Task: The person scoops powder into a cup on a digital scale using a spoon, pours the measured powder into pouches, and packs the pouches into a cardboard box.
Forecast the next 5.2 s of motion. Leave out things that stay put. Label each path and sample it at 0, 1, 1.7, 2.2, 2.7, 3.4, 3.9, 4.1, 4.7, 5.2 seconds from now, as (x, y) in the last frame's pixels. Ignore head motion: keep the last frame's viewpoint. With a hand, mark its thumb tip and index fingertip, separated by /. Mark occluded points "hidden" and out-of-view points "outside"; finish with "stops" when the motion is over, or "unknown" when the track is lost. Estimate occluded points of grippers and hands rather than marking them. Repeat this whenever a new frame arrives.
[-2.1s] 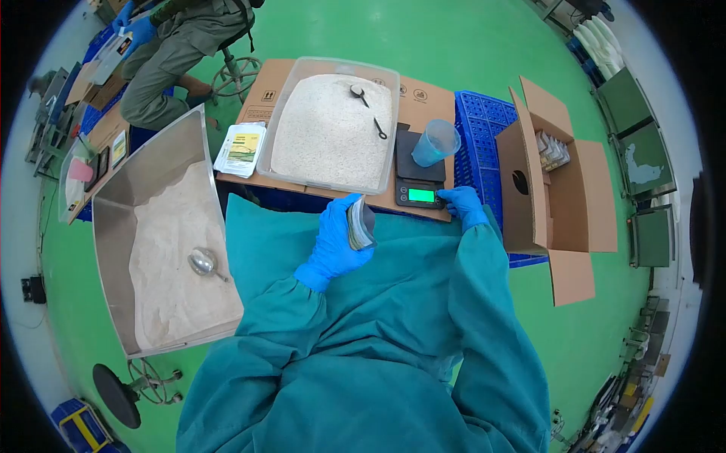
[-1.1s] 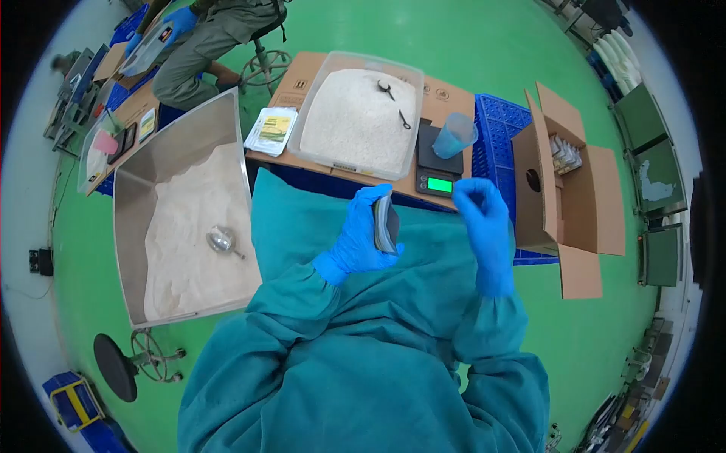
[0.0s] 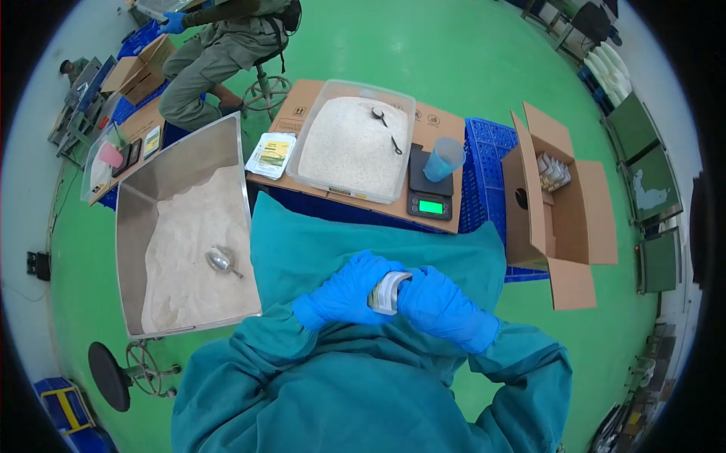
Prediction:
silver foil pouch with yellow-green label: (387, 293) (317, 146) stops
long black spoon: (388, 130) (379, 115) (389, 124) (393, 133) (393, 129) (431, 125) (465, 159) (456, 162) (398, 150) (396, 152)
left hand: (388, 313)/(403, 276) (332, 156)/(312, 126) stops
right hand: (408, 299)/(402, 292) (396, 125)/(401, 124) (417, 118)/(412, 122) (424, 132)/(417, 135) (434, 141)/(425, 140) (475, 153)/(466, 148) (497, 181)/(492, 175) (479, 183)/(478, 174) (430, 156)/(425, 157) (433, 167)/(425, 166)

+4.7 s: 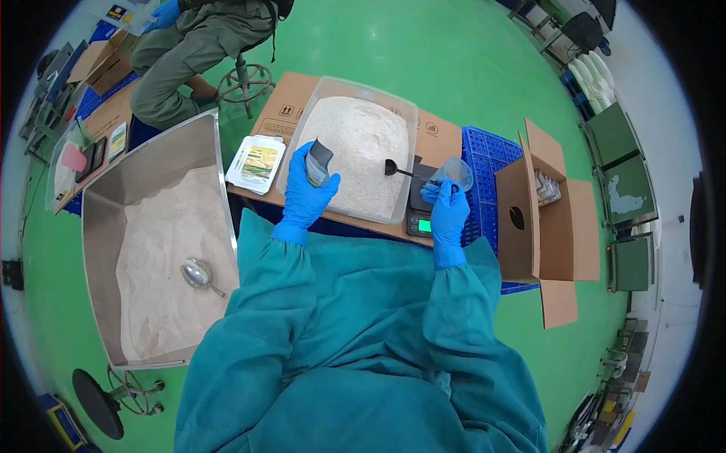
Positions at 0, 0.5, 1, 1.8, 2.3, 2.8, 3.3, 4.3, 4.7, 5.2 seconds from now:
long black spoon: (411, 174) (403, 171) (411, 169) (473, 170) (474, 194) (443, 180) (391, 178) (439, 166) (482, 189) (481, 193)
right hand: (444, 182)/(437, 182) (441, 190)/(431, 187) (453, 195)/(443, 189) (506, 209)/(497, 200) (490, 222)/(490, 213) (478, 198)/(471, 192) (421, 183)/(412, 184) (479, 203)/(469, 194) (515, 218)/(507, 211) (512, 219)/(504, 213)

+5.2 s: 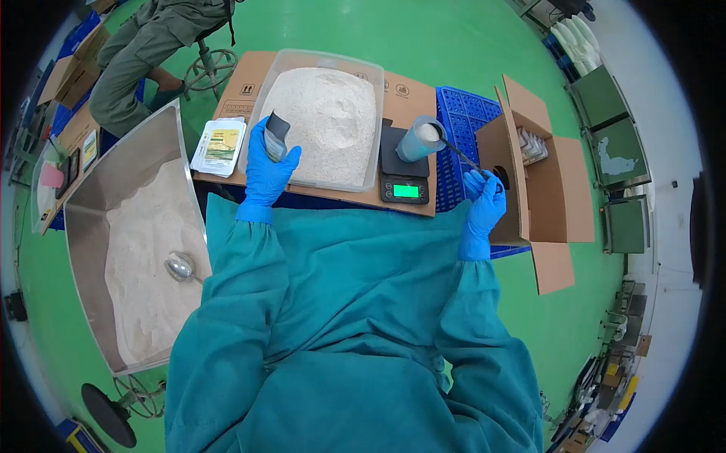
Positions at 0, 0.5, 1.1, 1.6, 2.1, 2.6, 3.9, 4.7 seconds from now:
long black spoon: (456, 151) (459, 152) (460, 150) (359, 149) (440, 145) (449, 144) (465, 149) (466, 149)
right hand: (493, 177)/(484, 171) (496, 179)/(487, 172) (499, 180)/(489, 173) (396, 176)/(394, 165) (467, 147)/(461, 147) (493, 155)/(483, 153) (506, 172)/(494, 167) (505, 176)/(494, 171)

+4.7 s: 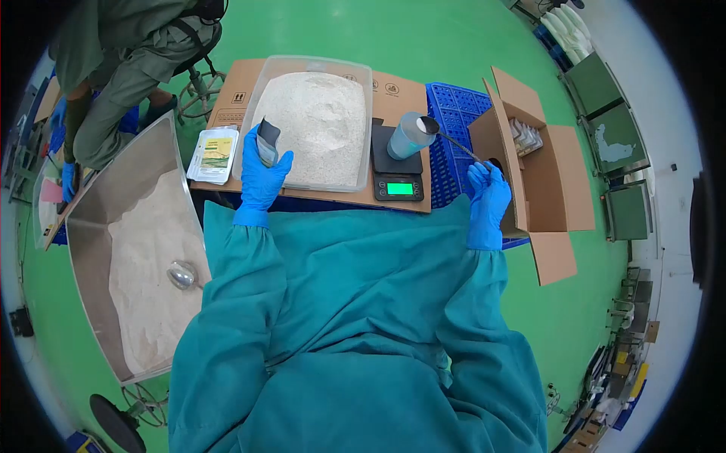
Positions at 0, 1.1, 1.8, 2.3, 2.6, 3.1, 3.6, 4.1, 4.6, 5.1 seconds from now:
silver foil pouch with yellow-green label: hidden (268, 142) (266, 141) (269, 144) (304, 148) (326, 172) (332, 197) (293, 158) (302, 140) (316, 134)
long black spoon: (455, 143) (457, 142) (376, 135) (340, 172) stops
translucent blue plastic cup: (411, 136) (411, 136) (411, 136) (411, 136) (411, 136) (411, 136) (411, 136) (411, 136) (411, 135) (394, 111)
right hand: (497, 167)/(486, 163) (498, 169)/(488, 164) (419, 142)/(410, 141) (396, 178)/(414, 168) (401, 161)/(437, 139) (346, 185)/(331, 171) (343, 220)/(338, 201) (415, 146)/(432, 120) (400, 159)/(434, 131) (385, 132)/(400, 90)

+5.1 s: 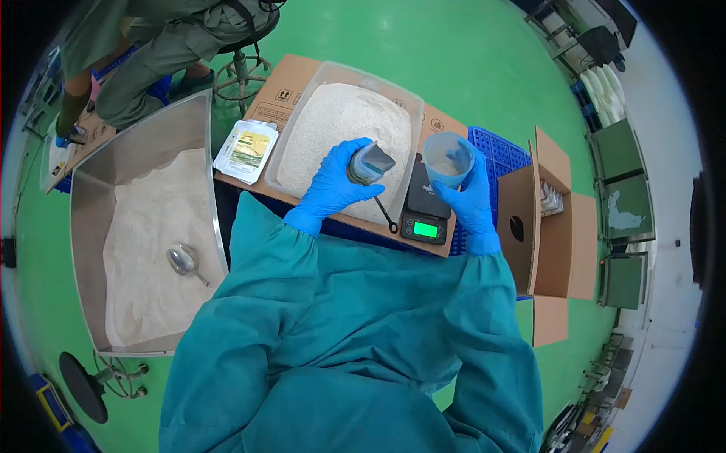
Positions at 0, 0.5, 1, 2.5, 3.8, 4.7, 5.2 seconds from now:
silver foil pouch with yellow-green label: (369, 164) (374, 166) (373, 160) (357, 150) (345, 160) (341, 153) (345, 159)
translucent blue plastic cup: (448, 160) (413, 155) (405, 144) (417, 126) (367, 146) (450, 175) (450, 180)
left hand: (378, 186)/(367, 142) (382, 192)/(373, 144) (380, 184)/(367, 142) (366, 176)/(349, 133) (357, 181)/(341, 138) (354, 171)/(332, 132) (360, 177)/(344, 138)
right hand: (437, 181)/(462, 143) (428, 182)/(414, 123) (425, 166)/(392, 112) (397, 162)/(417, 98) (394, 152)/(337, 119) (436, 186)/(476, 161) (448, 203)/(495, 189)

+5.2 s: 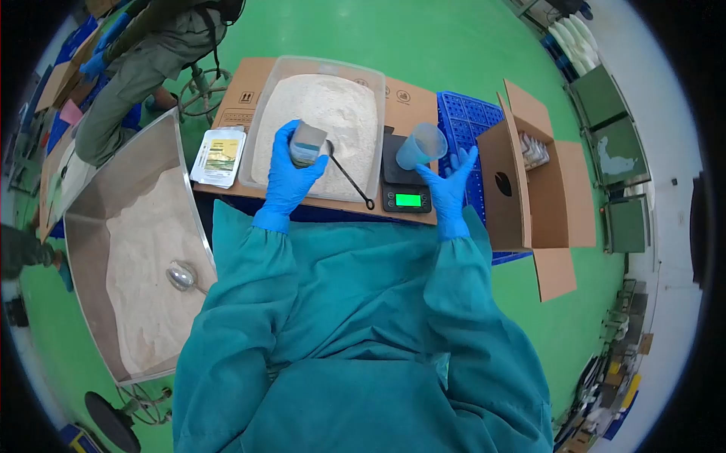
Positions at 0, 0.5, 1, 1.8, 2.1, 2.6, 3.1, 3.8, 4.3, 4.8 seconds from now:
silver foil pouch with yellow-green label: (306, 144) (408, 291) (442, 335) (471, 318) (567, 245) (534, 153) (519, 148) hidden hidden hidden
left hand: (324, 158)/(301, 123) (422, 299)/(397, 259) (432, 352)/(438, 315) (467, 333)/(473, 300) (407, 269)/(394, 243) (406, 266)/(385, 267) (399, 263)/(380, 259) (400, 233)/(384, 206) (276, 185)/(273, 203) (271, 182)/(271, 197)
right hand: (421, 168)/(468, 146) (426, 319)/(428, 296) (478, 351)/(469, 346) (503, 331)/(493, 323) (588, 268)/(588, 259) (540, 155)/(541, 154) (522, 145)/(523, 144) (581, 136)/(582, 149) (470, 193)/(471, 203) (341, 206)/(344, 187)

